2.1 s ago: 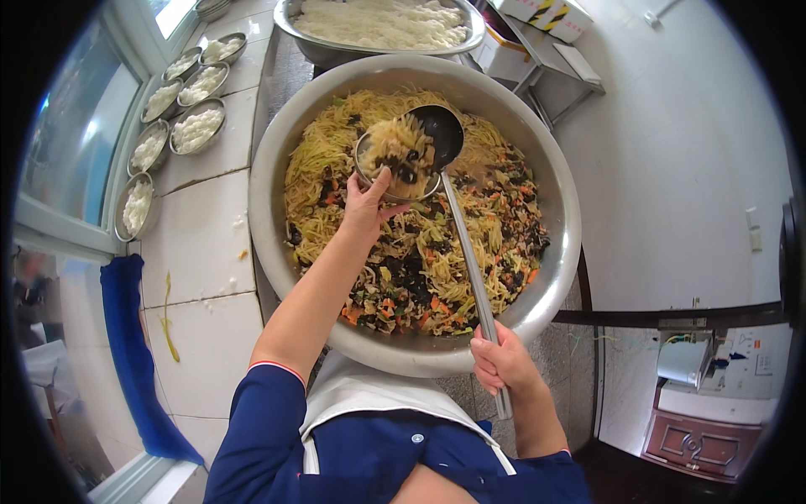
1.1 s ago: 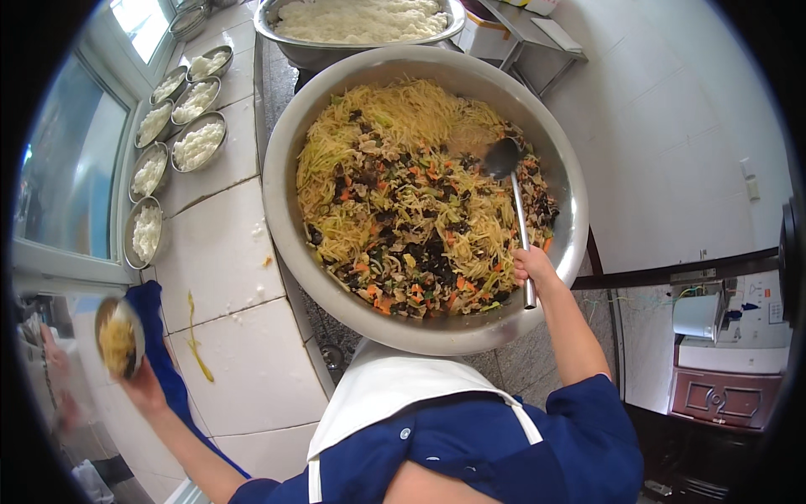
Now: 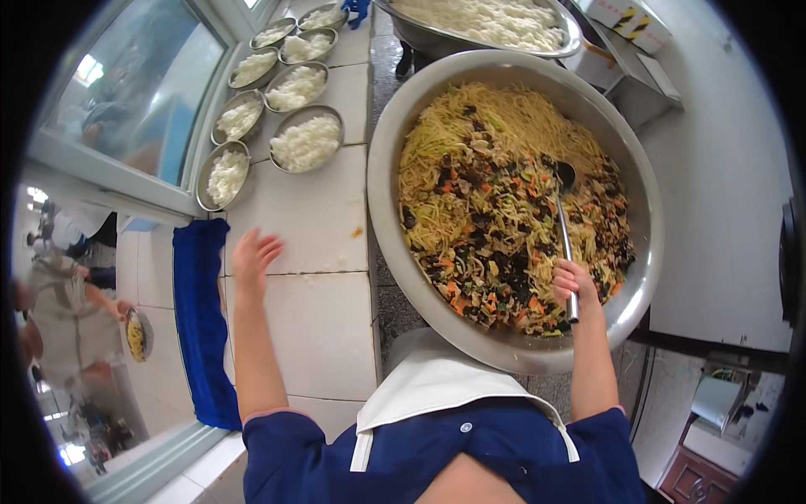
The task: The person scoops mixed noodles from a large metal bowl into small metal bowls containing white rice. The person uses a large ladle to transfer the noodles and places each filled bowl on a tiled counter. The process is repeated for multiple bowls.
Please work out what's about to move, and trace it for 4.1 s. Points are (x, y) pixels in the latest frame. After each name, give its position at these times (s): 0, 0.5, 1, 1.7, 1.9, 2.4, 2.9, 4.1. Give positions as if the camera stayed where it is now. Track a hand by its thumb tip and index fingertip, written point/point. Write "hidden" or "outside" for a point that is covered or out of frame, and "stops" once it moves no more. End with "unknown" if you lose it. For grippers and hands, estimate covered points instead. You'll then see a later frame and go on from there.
long metal ladle: (564, 233) (605, 250) (611, 241) (591, 211) (601, 222) (584, 267) (574, 196) (615, 227)
small metal rice bowl: (306, 140) (357, 145) (537, 168) (516, 162) (508, 158) (196, 245) (168, 312) hidden
small metal rice bowl: (296, 87) (296, 87) (296, 87) (296, 87) (296, 87) (296, 87) (296, 87) (292, 131)
left hand: (254, 231)/(260, 230) (356, 186)/(350, 159) (531, 165)/(517, 168) (488, 164)/(501, 165) (480, 161)/(493, 158) (165, 292)/(187, 255) (152, 314)/(158, 310) (314, 145)/(314, 139)
right hand: (561, 258)/(571, 271) (606, 280)/(614, 293) (611, 313)/(612, 317) (587, 311)/(593, 314) (585, 309)/(589, 312) (575, 303)/(580, 312) (588, 252)/(591, 243) (606, 266)/(607, 268)

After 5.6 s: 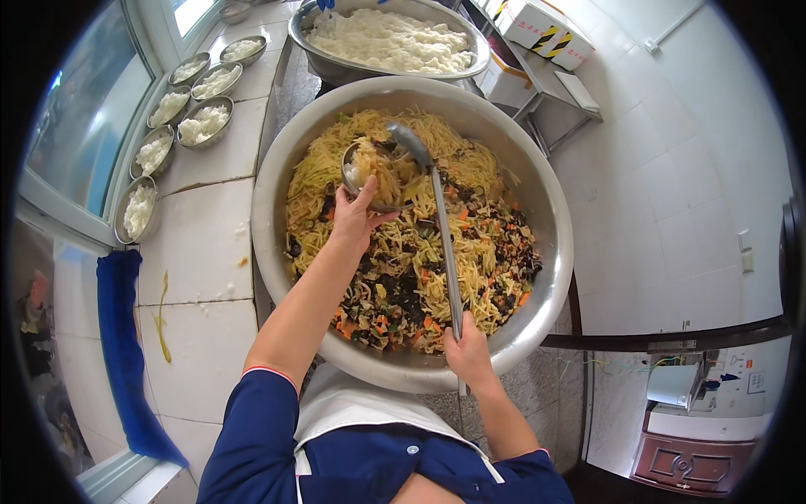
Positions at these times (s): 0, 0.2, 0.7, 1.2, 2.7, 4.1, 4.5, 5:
long metal ladle: (446, 239) (434, 242) (463, 225) (448, 289) (459, 232) (466, 269) (433, 250) (449, 228)
small metal rice bowl: (379, 174) (375, 176) (335, 194) (80, 323) (45, 341) hidden hidden hidden
small metal rice bowl: (136, 210) (136, 210) (136, 210) (136, 210) (137, 204) (395, 185) (366, 182) (358, 199)
left hand: (373, 180)/(362, 180) (367, 185)/(357, 176) (292, 197)/(322, 192) (61, 364)/(73, 337) (132, 228)/(141, 229) (369, 182)/(374, 191) (331, 187)/(348, 185) (314, 189)/(339, 187)
right hand: (448, 329)/(458, 326) (461, 334)/(469, 326) (456, 306)/(461, 310) (451, 314)/(461, 327) (451, 261)/(460, 266) (472, 347)/(477, 351) (468, 345)/(477, 340) (457, 317)/(464, 318)

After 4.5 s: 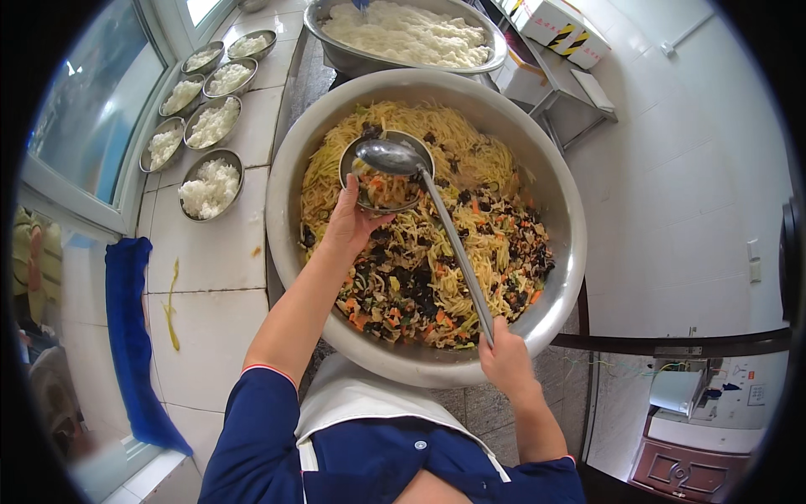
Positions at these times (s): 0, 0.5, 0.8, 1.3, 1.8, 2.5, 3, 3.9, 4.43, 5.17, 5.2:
long metal ladle: (452, 242) (469, 221) (467, 218) (400, 234) (479, 244) (484, 246) (477, 249) (511, 259) (470, 242) (488, 201) (492, 207)
small metal rice bowl: (387, 173) (379, 190) (367, 205) (259, 230) (62, 334) (88, 329) (75, 302) hidden hidden hidden hidden
small metal rice bowl: (210, 185) (210, 185) (210, 185) (210, 185) (210, 185) (210, 185) (213, 180) (400, 188) (400, 168) (297, 172) (271, 179)
left hand: (351, 177)/(367, 175) (335, 178)/(359, 177) (331, 183)/(355, 189) (240, 208)/(274, 198) (63, 348)/(75, 320) (80, 338)/(81, 342) (207, 211)/(214, 207) (380, 185)/(381, 184) (390, 173)/(384, 175) (253, 186)/(292, 172) (228, 194)/(267, 176)
right hand: (484, 338)/(494, 334) (475, 310)/(482, 312) (475, 325)/(486, 324) (468, 342)/(482, 341) (471, 292)/(476, 292) (468, 282)/(475, 284) (478, 267)/(489, 282) (508, 305)/(516, 315) (465, 330)/(472, 331) (474, 296)/(480, 300) (478, 291)/(484, 297)

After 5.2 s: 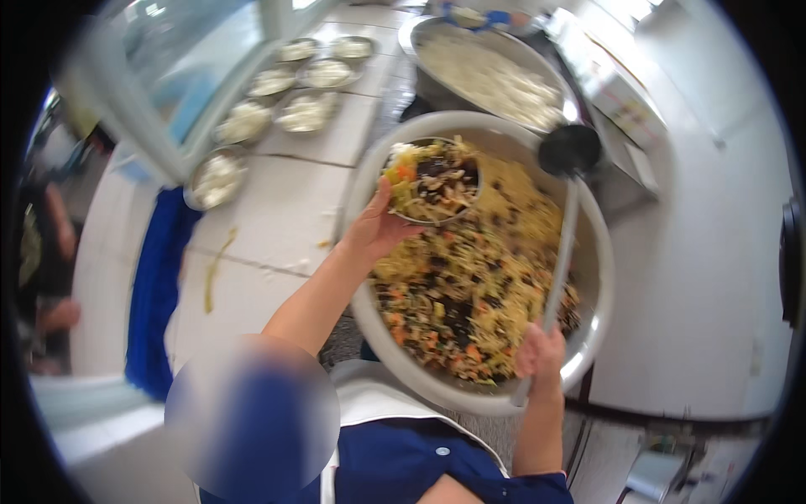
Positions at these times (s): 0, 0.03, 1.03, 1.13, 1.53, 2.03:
long metal ladle: (562, 252) (563, 258) (532, 273) (535, 280) (525, 278) (547, 294)
small metal rice bowl: (432, 180) (412, 177) (117, 261) (122, 251) (131, 251) hidden
small metal rice bowl: (306, 112) (306, 112) (306, 112) (306, 112) (278, 179) (320, 173)
left hand: (382, 177)/(411, 178) (358, 174)/(390, 173) (109, 270)/(114, 275) (116, 260)/(114, 278) (273, 190)/(279, 188) (330, 200)/(341, 181)
right hand: (531, 326)/(535, 331) (535, 323)/(538, 329) (518, 311)/(521, 311) (521, 318)/(524, 319) (513, 295)/(521, 308) (543, 314)/(548, 327)

